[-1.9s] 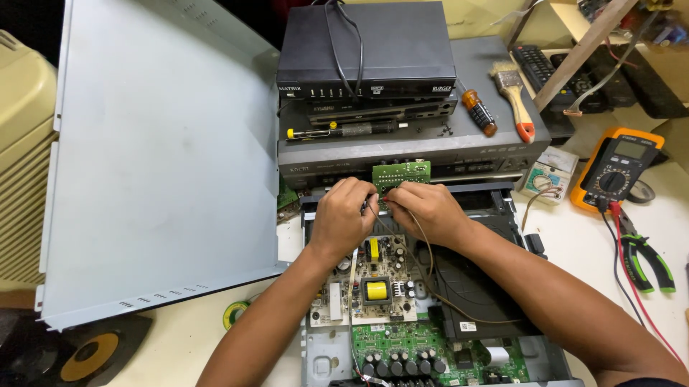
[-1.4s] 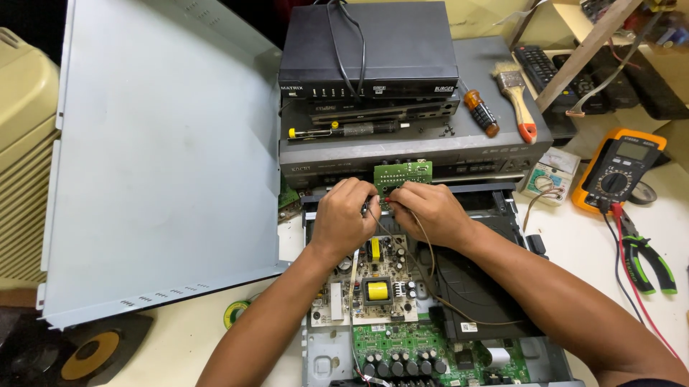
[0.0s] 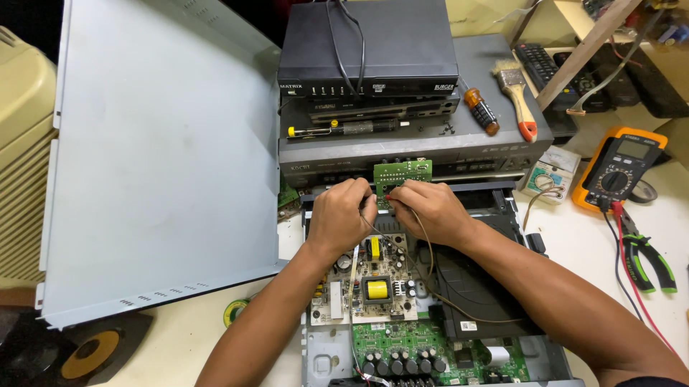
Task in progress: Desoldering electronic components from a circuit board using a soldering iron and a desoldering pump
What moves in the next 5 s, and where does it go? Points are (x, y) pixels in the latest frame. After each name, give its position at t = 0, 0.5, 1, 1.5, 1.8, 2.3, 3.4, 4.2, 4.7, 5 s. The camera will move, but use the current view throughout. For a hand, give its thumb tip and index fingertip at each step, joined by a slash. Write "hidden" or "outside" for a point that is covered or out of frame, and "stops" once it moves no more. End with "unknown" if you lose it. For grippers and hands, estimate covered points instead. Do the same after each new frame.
red multimeter probe: (389, 198) (388, 199) (388, 198) (389, 198) (389, 198) (390, 197) (399, 184) (397, 187) (392, 188) (391, 188)
left hand: (372, 196)/(367, 199) (372, 196)/(367, 201) (373, 196)/(367, 202) (374, 197)/(366, 200) (373, 196)/(368, 200) (375, 196)/(371, 201) (378, 194)/(380, 192) stops
right hand: (393, 200)/(389, 200) (391, 199)/(389, 199) (390, 199)/(389, 199) (391, 199)/(389, 199) (391, 199)/(388, 198) (394, 197)/(390, 198) (405, 187)/(402, 189) (402, 190)/(401, 191) stops

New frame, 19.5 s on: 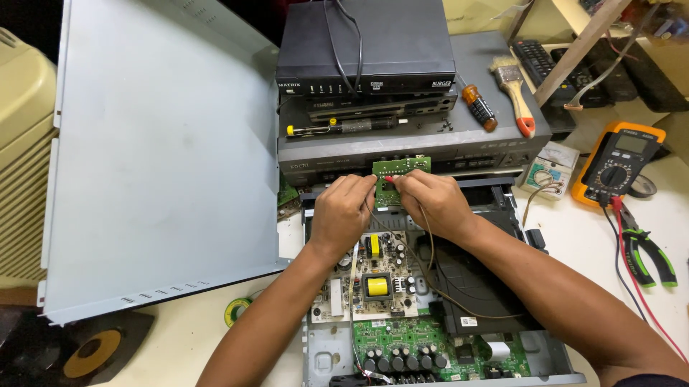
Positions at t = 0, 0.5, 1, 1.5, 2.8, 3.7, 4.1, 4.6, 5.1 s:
red multimeter probe: (391, 178) (405, 177) (417, 163) (408, 176) (401, 194) (398, 195) (398, 195) (399, 194) (403, 197)
black multimeter probe: (367, 197) (371, 192) (377, 196) (377, 195) (382, 203) (383, 201) (383, 201) (381, 201) (369, 202)
left hand: (372, 185)/(377, 180) (376, 185)/(379, 184) (382, 189)/(386, 188) (380, 188)/(386, 182) (382, 198)/(387, 197) (383, 197)/(386, 197) (383, 196)/(385, 197) (383, 196)/(383, 199) (379, 192)/(379, 188)
right hand: (404, 184)/(399, 190) (409, 177)/(402, 179) (418, 168)/(412, 167) (413, 177)/(410, 175) (409, 194)/(405, 199) (408, 194)/(399, 195) stops

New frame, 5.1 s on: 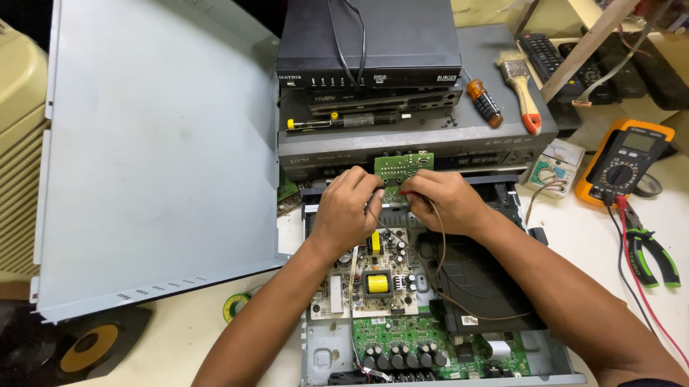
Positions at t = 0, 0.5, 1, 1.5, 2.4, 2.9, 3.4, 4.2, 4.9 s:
black multimeter probe: (370, 199) (375, 201) (375, 201) (370, 197) (385, 191) (387, 187) stops
left hand: (381, 189)/(381, 185) (383, 193)/(384, 193) (383, 192)/(383, 192) (378, 184)/(384, 178) (387, 190)/(381, 192) (387, 189)/(386, 186) (388, 190)/(386, 190) (387, 189)/(392, 185) (388, 188)/(397, 184)

